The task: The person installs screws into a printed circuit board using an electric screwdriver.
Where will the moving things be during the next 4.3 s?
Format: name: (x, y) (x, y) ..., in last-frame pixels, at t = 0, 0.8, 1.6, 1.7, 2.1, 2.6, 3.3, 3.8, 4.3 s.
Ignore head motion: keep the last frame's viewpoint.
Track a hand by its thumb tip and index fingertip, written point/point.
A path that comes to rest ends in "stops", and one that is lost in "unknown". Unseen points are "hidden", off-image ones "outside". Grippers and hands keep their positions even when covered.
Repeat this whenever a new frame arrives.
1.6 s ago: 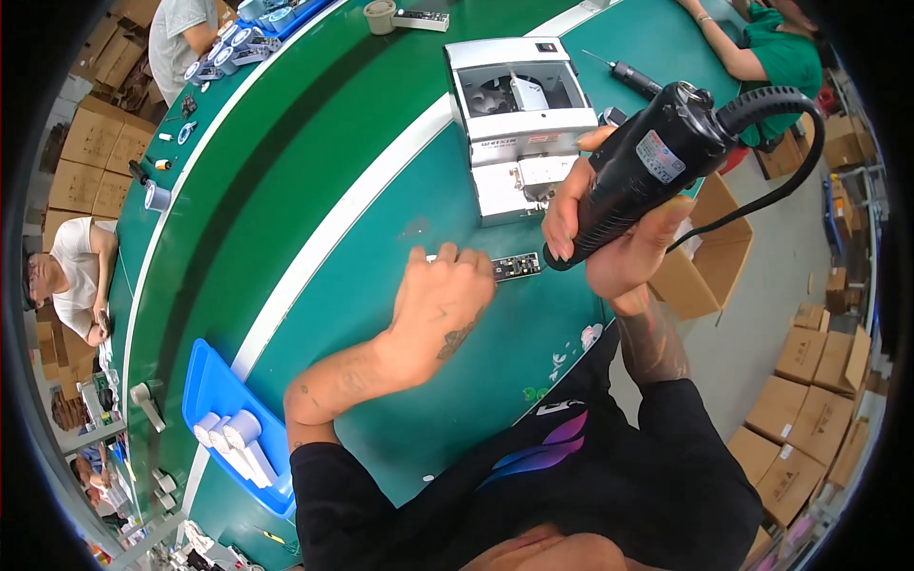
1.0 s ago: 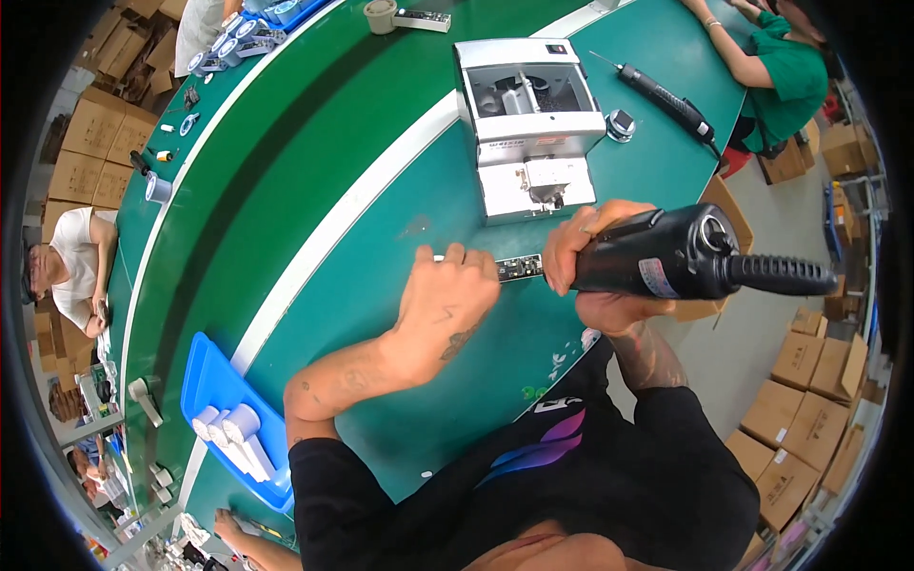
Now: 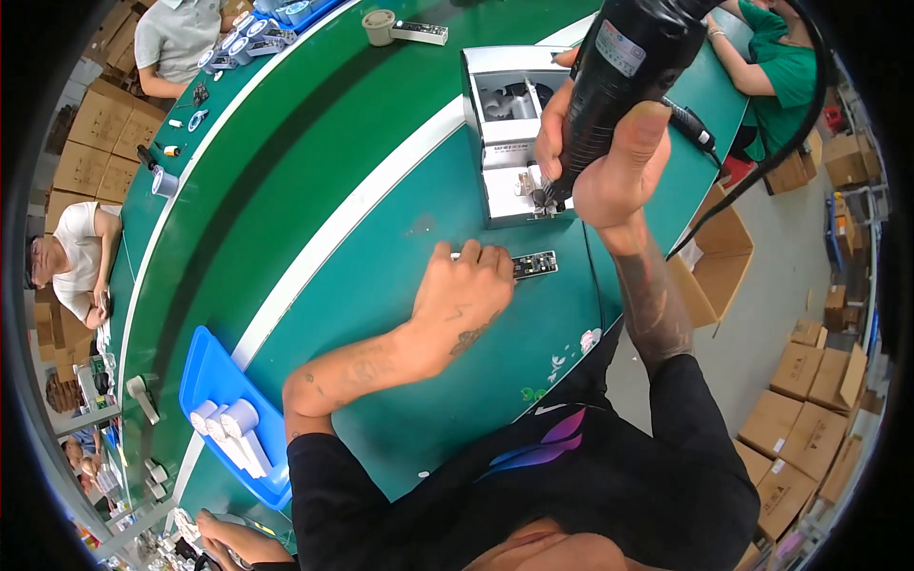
black electric screwdriver: (617, 74) (537, 145) (547, 151) (526, 162) (547, 198) (624, 84) (596, 170) (594, 241) (680, 212)
beige fan housing with circuit board: (518, 266) (466, 279) (467, 271) (464, 270) (488, 275) (515, 259) (486, 270) (477, 268) (228, 199)
left hand: (503, 280)/(489, 268) (468, 306)/(453, 264) (466, 309)/(455, 263) (468, 309)/(455, 265) (467, 310)/(462, 274) (483, 298)/(476, 236) (480, 298)/(471, 239) (484, 302)/(490, 256) (232, 186)/(218, 204)
right hand: (677, 128)/(561, 57) (589, 188)/(478, 128) (601, 201)/(479, 139) (574, 218)/(467, 158) (574, 256)/(466, 182) (696, 140)/(563, 64) (655, 212)/(518, 149) (645, 288)/(515, 223) (745, 246)/(653, 165)

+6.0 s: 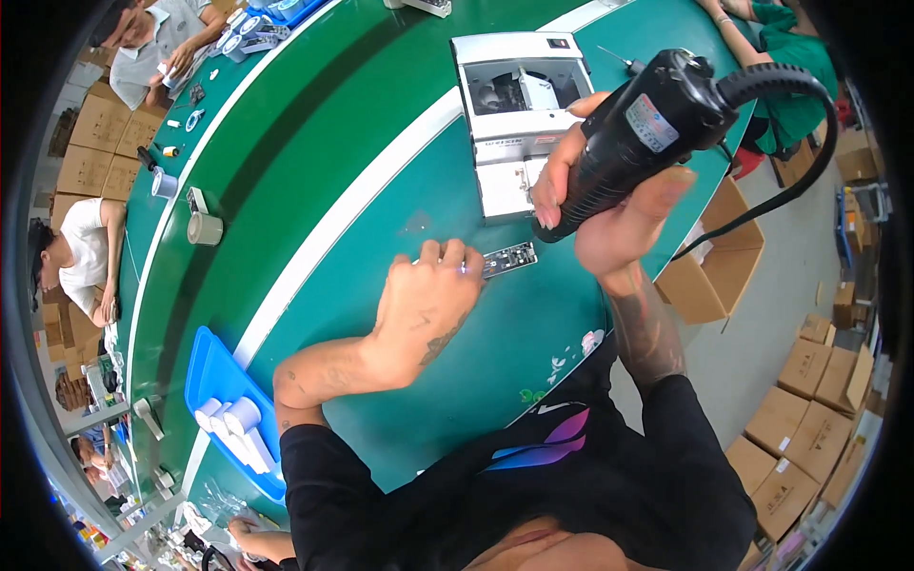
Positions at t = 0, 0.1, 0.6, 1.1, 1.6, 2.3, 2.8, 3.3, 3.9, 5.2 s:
black electric screwdriver: (636, 140) (625, 140) (628, 149) (634, 146) (641, 147) (619, 143) (711, 185) (642, 114) (638, 165) (574, 136)
left hand: (466, 282)/(457, 272) (460, 284)/(456, 273) (451, 282)/(450, 273) (473, 286)/(459, 260) (473, 287)/(458, 263) (451, 281)/(451, 274) (470, 286)/(451, 278) (450, 285)/(450, 276) (453, 286)/(453, 277) (486, 301)/(456, 250)
right hand: (707, 191)/(569, 103) (689, 185)/(560, 107) (692, 195)/(557, 114) (701, 191)/(565, 112) (701, 196)/(562, 117) (675, 193)/(550, 136) (801, 268)/(658, 139) (732, 179)/(564, 85) (713, 213)/(571, 135) (666, 190)/(489, 114)

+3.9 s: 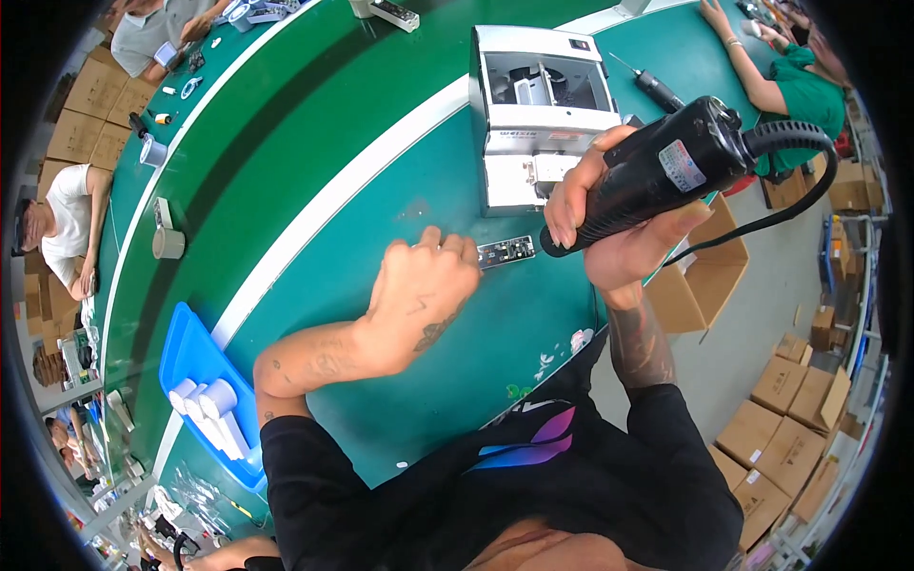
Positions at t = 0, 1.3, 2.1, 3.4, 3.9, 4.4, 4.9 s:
black electric screwdriver: (654, 171) (607, 135) (778, 218) (628, 156) (615, 171) (732, 127) (664, 180)
beige fan housing with circuit board: (488, 256) (493, 258) (500, 257) (505, 269) stops
left hand: (447, 276)/(448, 266) (480, 292)/(455, 239) (481, 294)/(461, 232) (478, 303)/(484, 234) (475, 303)/(485, 236) (484, 298)/(488, 234) (483, 299)/(485, 233)
right hand: (723, 223)/(589, 135) (695, 197)/(516, 104) (790, 339)/(781, 149) (701, 215)/(531, 123) (678, 235)/(529, 156) (817, 213)/(657, 51) (747, 236)/(577, 132)

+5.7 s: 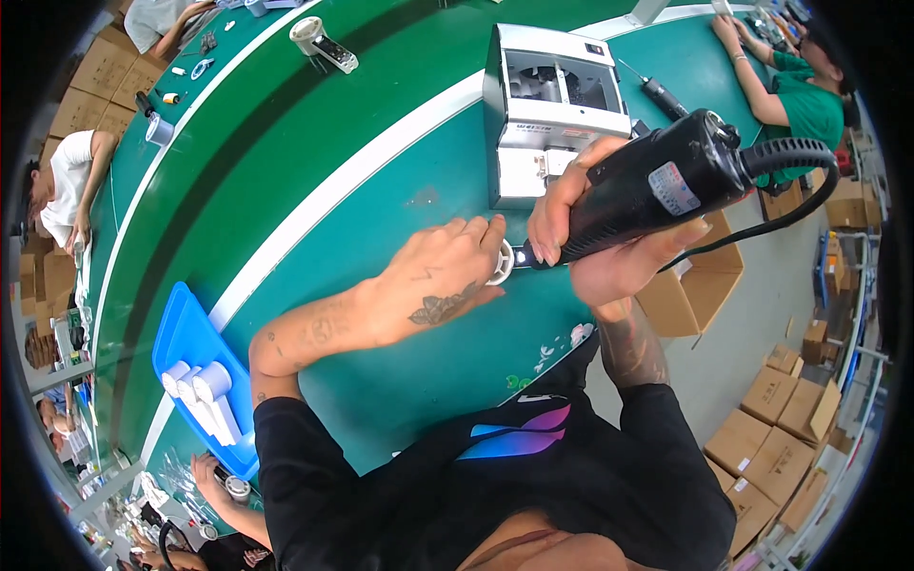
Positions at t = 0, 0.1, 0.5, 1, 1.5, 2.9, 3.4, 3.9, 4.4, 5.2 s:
black electric screwdriver: (646, 188) (635, 198) (633, 229) (651, 251) (637, 241) (682, 197) (698, 206) (664, 134) (672, 190) (677, 274)
beige fan housing with circuit board: (513, 258) (512, 260) (498, 257) (263, 85) (190, 159) stops
beige fan housing with circuit board: (320, 43) (320, 43) (320, 43) (320, 43) (283, 66) (498, 259) (496, 258) (493, 253) stops
left hand: (486, 291)/(493, 225) (487, 293)/(494, 227) (485, 292)/(507, 235) (219, 112)/(199, 130) (267, 73)/(282, 45) (479, 275)/(469, 244) (478, 274)/(464, 246) (470, 267)/(453, 244) stops
right hand: (721, 233)/(570, 153) (706, 257)/(556, 169) (682, 299)/(557, 199) (686, 293)/(588, 196) (664, 296)/(584, 205) (717, 251)/(624, 161) (741, 261)/(632, 169) (715, 191)/(601, 104) (719, 241)/(611, 154) (697, 330)/(616, 227)

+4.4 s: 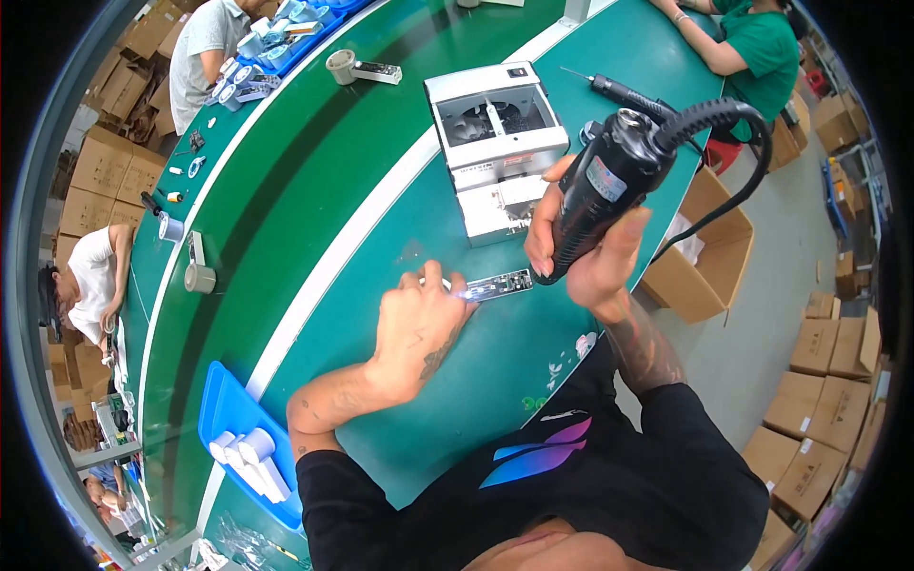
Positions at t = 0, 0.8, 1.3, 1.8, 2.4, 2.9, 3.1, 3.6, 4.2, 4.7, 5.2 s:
black electric screwdriver: (603, 186) (628, 265) (546, 88) (530, 163) (528, 171) (652, 105) (550, 84) (529, 181) (552, 185) (546, 212) (534, 245)
beige fan housing with circuit board: (476, 290) (471, 289) (477, 292) (472, 291) (471, 292) (485, 293) (481, 296) (467, 299) (463, 296) (461, 304) (477, 322)
left hand: (469, 307)/(449, 286) (467, 310)/(447, 292) (464, 324)/(453, 265) (473, 321)/(454, 287) (473, 323)/(455, 289) (472, 321)/(461, 268) (475, 321)/(462, 268) (471, 321)/(458, 289) (470, 322)/(460, 274) (473, 326)/(462, 282) (456, 331)/(458, 301)
right hand: (655, 220)/(545, 170) (659, 314)/(563, 238) (597, 116)/(495, 95) (592, 199)/(465, 162) (581, 211)/(467, 182) (746, 156)/(569, 55) (606, 109)/(500, 83) (600, 214)/(467, 176) (619, 219)/(486, 180) (606, 257)/(475, 210) (541, 277)/(457, 250)

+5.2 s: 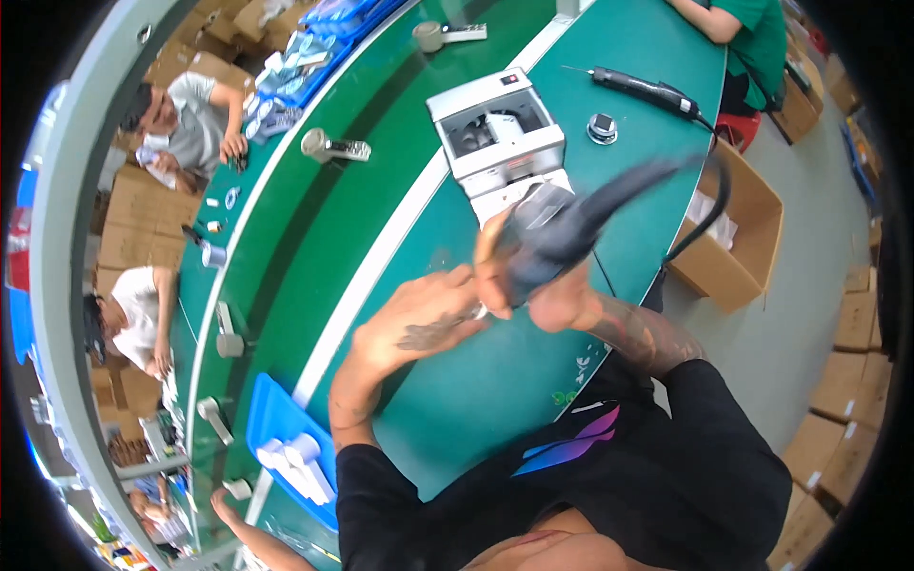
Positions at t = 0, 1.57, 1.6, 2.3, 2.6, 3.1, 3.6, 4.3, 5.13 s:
black electric screwdriver: (543, 240) (549, 101) (551, 102) (580, 152) (585, 156) (592, 157) (576, 170) (653, 166) (588, 170)
beige fan housing with circuit board: (481, 307) (266, 250) stops
beige fan housing with circuit board: (330, 146) (498, 299) (497, 297) (526, 283) stops
left hand: (487, 328)/(489, 299) (486, 321)/(475, 297) (492, 323)/(480, 300) (528, 305)/(507, 296) stops
right hand: (546, 267)/(478, 251) (578, 134)/(505, 90) (577, 137)/(505, 94) (614, 172)/(536, 142) (616, 177)/(537, 146) (628, 175)/(543, 145) (604, 208)/(530, 165) (717, 206)/(588, 147) (624, 202)/(546, 158)

